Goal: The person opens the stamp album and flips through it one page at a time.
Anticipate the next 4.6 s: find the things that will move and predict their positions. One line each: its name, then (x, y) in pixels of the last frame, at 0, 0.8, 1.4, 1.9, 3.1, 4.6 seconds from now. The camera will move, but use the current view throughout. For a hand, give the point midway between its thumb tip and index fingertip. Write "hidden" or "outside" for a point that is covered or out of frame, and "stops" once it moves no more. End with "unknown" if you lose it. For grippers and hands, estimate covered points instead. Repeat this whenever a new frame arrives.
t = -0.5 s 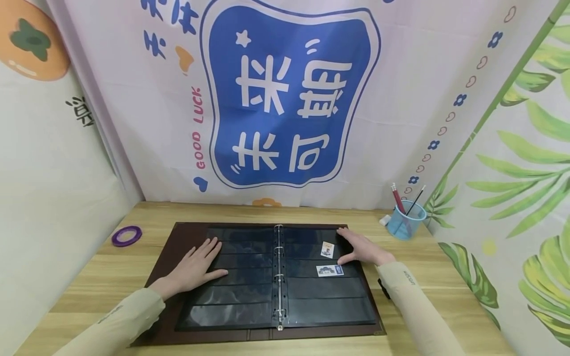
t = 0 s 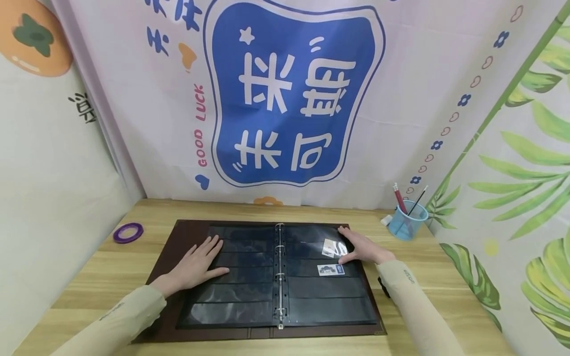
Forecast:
black album page with two white stamps: (327, 273) (327, 273) (327, 270) (325, 261) (316, 250) (304, 253)
right hand: (330, 243) (332, 243) (341, 244) (339, 227) (325, 205) (315, 217)

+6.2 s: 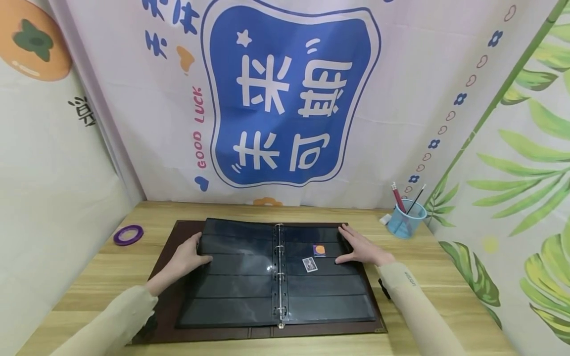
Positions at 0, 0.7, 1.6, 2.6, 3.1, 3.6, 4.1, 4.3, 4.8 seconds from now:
black album page with orange and grey stamps: (326, 273) (326, 273) (326, 273) (318, 268) (318, 267) (313, 262) (290, 251) hidden (285, 240)
left hand: (199, 244) (213, 251) unknown
right hand: (329, 243) (330, 243) (329, 242) (328, 243) (340, 236) (344, 238) (335, 218) (331, 214) (330, 209)

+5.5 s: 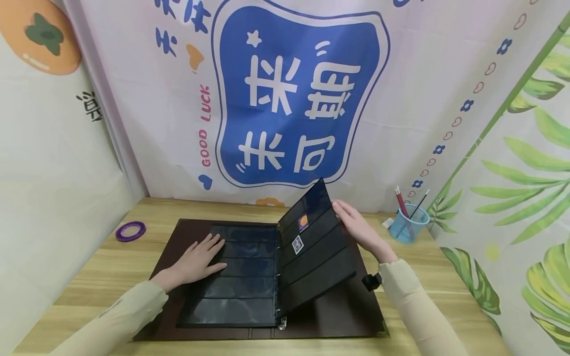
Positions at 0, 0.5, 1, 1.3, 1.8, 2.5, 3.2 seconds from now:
black album page with orange and grey stamps: (313, 246) (310, 248) (299, 256) (288, 252) (260, 252) (234, 263) (237, 271)
left hand: (220, 251) (288, 205) (306, 189) (292, 185) (250, 187) (202, 220) (201, 237)
right hand: (321, 205) (321, 205) (309, 210) (302, 226) (306, 257) unknown

